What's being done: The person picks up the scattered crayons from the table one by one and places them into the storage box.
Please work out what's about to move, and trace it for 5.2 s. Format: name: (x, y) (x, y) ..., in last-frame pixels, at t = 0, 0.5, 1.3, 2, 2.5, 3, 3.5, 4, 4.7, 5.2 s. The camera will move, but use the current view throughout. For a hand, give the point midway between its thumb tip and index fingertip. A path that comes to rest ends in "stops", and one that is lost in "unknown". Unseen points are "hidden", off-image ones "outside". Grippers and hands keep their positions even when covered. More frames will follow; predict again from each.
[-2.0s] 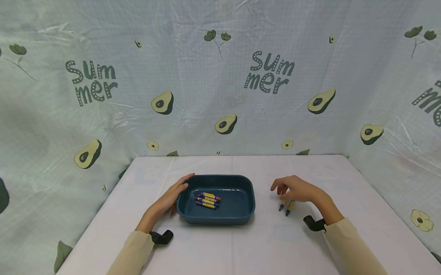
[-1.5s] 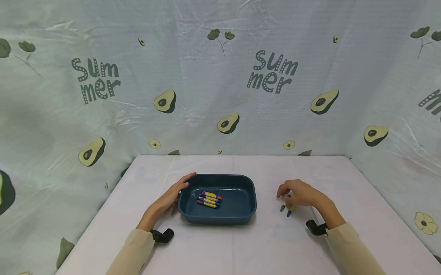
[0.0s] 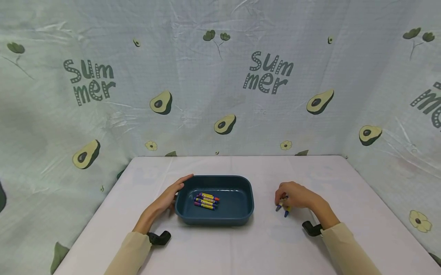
dark-tipped crayon with yellow wrapper: (281, 204) (280, 203) (277, 198) (278, 195) (278, 194) (278, 194) (278, 194) (277, 191) (274, 186) (268, 182)
right hand: (276, 206) (275, 204) (274, 198) (273, 196) (272, 195) (272, 195) (272, 194) (271, 192) (268, 186) (262, 183)

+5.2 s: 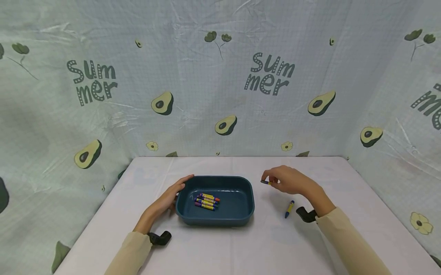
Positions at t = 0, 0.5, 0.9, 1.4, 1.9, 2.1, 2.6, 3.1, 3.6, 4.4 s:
dark-tipped crayon with yellow wrapper: (269, 183) (261, 180) (253, 179) (235, 181) (221, 186) (216, 189) (208, 196) (207, 198) stops
right hand: (263, 184) (255, 181) (247, 180) (230, 181) (215, 186) (210, 189) (202, 195) stops

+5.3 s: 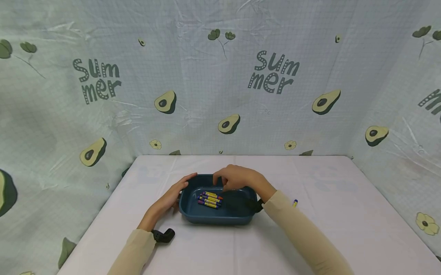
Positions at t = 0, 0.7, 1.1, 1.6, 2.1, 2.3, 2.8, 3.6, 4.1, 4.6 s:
right hand: (215, 188) (265, 188) (286, 202) (289, 207) (285, 205) stops

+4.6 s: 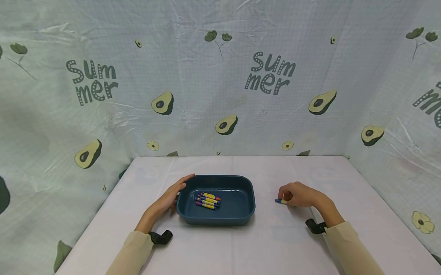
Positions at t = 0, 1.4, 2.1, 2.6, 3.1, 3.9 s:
blue crayon with yellow wrapper: (284, 202) (282, 198) (280, 194) (270, 184) (254, 178) (224, 182)
right hand: (281, 203) (277, 199) (276, 193) (266, 184) (250, 179) (218, 182)

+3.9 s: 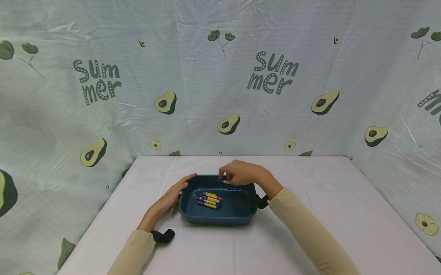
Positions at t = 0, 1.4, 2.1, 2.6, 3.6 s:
blue crayon with yellow wrapper: (226, 182) (213, 193) (214, 193) stops
right hand: (221, 181) (207, 193) (207, 192) (210, 190) (247, 178)

